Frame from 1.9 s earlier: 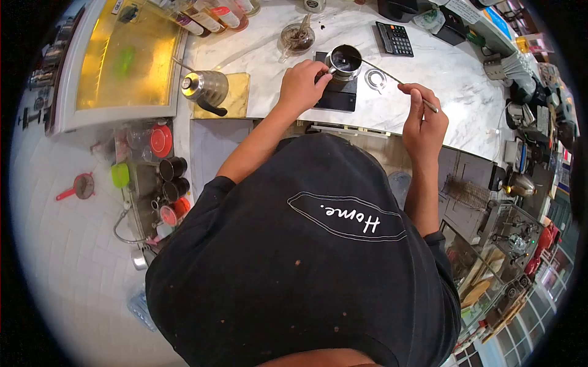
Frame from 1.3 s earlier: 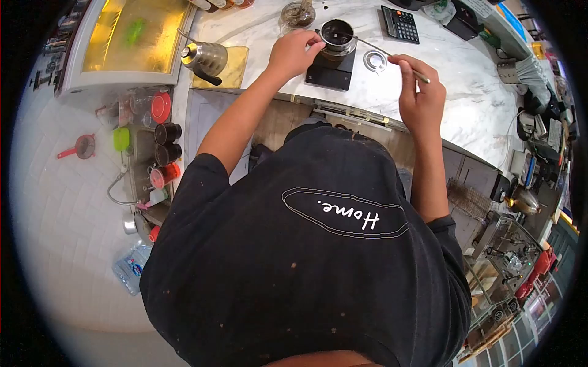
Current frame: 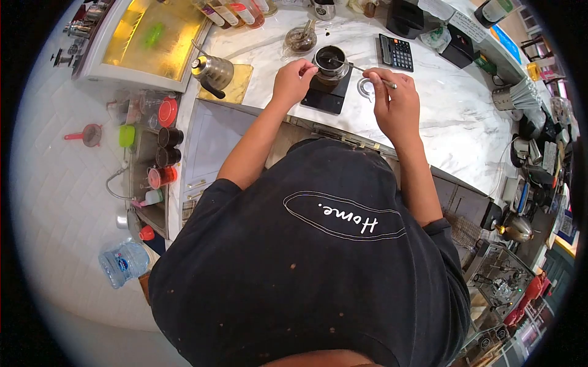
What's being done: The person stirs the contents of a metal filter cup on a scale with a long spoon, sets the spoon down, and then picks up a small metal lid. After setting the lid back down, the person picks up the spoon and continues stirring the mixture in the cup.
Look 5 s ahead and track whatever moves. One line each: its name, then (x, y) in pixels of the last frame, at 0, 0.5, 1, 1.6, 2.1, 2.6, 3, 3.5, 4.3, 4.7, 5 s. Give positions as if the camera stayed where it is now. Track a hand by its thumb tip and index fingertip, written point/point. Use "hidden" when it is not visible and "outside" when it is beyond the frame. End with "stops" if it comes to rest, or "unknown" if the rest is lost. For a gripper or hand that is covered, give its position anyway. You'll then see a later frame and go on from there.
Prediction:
long twisted metal bar spoon: (362, 71) (367, 75) (365, 67) (362, 59) (360, 62) (356, 62) (353, 59) (356, 55) (373, 60) (376, 68) (377, 74)
right hand: (368, 75)/(368, 73) (380, 82)/(378, 80) (384, 76)/(380, 75) (384, 67)/(379, 66) (387, 70)/(380, 70) (379, 68)/(372, 69) (376, 66)/(369, 66) (378, 58)/(371, 60) (416, 59)/(402, 62) (429, 76)/(413, 74) (432, 88)/(415, 82)

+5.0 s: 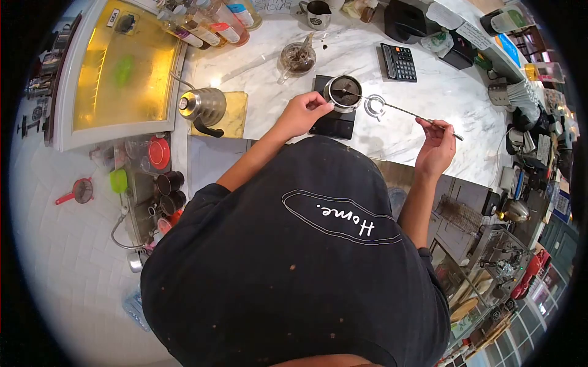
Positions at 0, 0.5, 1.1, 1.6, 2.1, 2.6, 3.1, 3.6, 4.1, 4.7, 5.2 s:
right hand: (451, 126)/(435, 118) (450, 137)/(432, 125) (457, 141)/(442, 130) (458, 144)/(443, 132) (456, 136)/(439, 127) (454, 129)/(437, 122) (456, 131)/(439, 124) (452, 128)/(436, 121) (455, 134)/(438, 125) (459, 139)/(442, 127) (460, 140)/(445, 128)

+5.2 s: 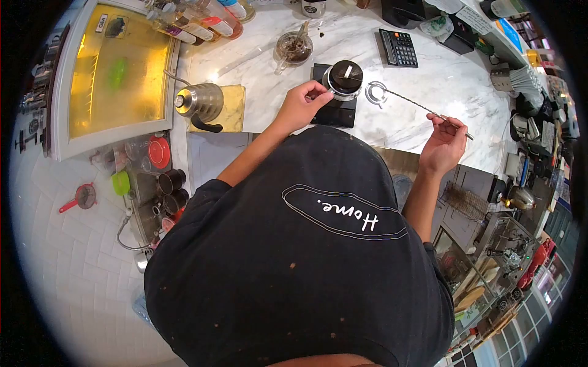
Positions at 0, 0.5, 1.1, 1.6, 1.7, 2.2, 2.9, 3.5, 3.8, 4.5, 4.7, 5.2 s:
long twisted metal bar spoon: (406, 99) (404, 100) (405, 99) (408, 98) (408, 98) (413, 87) (402, 40) (372, 14) (367, 12) (361, 7) stops
round metal filter press disc: (346, 76) (345, 78) (345, 79) (345, 78) (345, 77) (349, 63) (334, 20) outside outside stops
right hand: (466, 127)/(450, 114) (461, 123)/(446, 115) (462, 122)/(447, 116) (465, 123)/(449, 115) (466, 124)/(451, 115) (473, 117)/(457, 106) (465, 70)/(448, 61) (427, 31)/(412, 27) (418, 25)/(403, 23) (410, 19)/(396, 17) stops

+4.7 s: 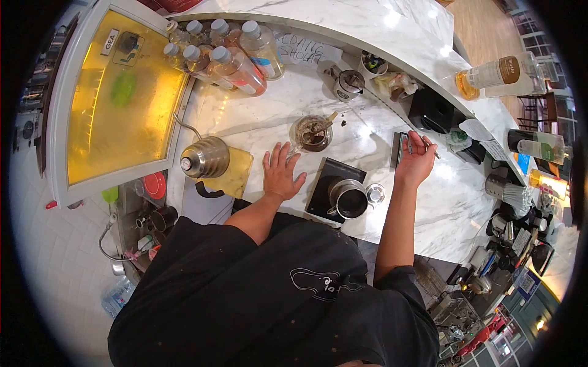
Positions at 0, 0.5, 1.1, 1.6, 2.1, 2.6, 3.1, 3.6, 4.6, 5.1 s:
right hand: (436, 144)/(424, 136) (435, 144)/(422, 136) (436, 145)/(424, 137) (436, 145)/(424, 137) (435, 146)/(423, 137) (435, 147)/(423, 137) (435, 148)/(423, 138) (435, 148)/(423, 138) (435, 149)/(422, 138) (438, 158)/(426, 146)

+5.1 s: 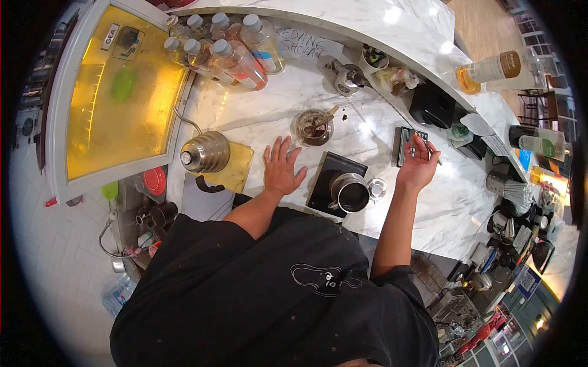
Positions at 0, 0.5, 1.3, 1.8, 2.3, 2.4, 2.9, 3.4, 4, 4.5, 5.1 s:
long twisted metal bar spoon: (398, 113) (411, 149) (396, 249) (386, 256) (384, 257) (382, 263) (381, 262) (377, 261) (384, 258) (392, 252) (394, 246)
left hand: (305, 167)/(298, 147) (305, 166)/(299, 147) (306, 176)/(300, 159) (331, 205)/(328, 187) (335, 207)/(328, 202) (334, 207)/(328, 202) (336, 208)/(330, 202) stops
right hand: (440, 152)/(428, 140) (448, 197)/(438, 184) (427, 276)/(419, 263) (410, 276)/(402, 262) (401, 275)/(393, 267) (398, 279)/(392, 271) (397, 278)/(390, 271) (399, 279)/(391, 270) (405, 271)/(396, 264) (412, 262)/(402, 258) (414, 258)/(404, 253)

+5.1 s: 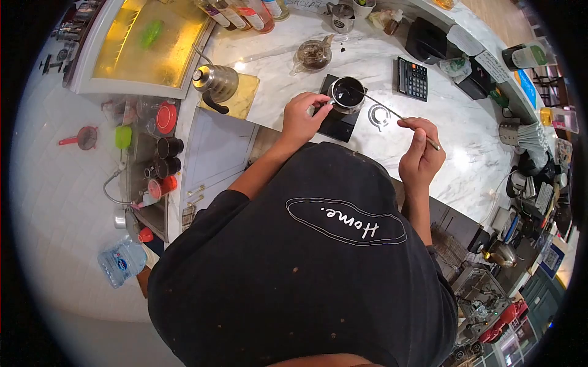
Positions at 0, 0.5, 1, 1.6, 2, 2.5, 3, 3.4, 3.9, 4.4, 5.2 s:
long twisted metal bar spoon: (390, 111) (392, 117) (392, 122) (389, 129) (383, 127) (383, 123) (382, 120) (382, 120) (380, 120) stops
right hand: (417, 125)/(406, 123) (416, 130)/(405, 128) (410, 136)/(404, 134) (403, 146)/(398, 141) (391, 145)/(393, 139) (388, 140)/(389, 134) (381, 124)/(382, 118) (379, 120)/(380, 116) (376, 120)/(377, 117) stops

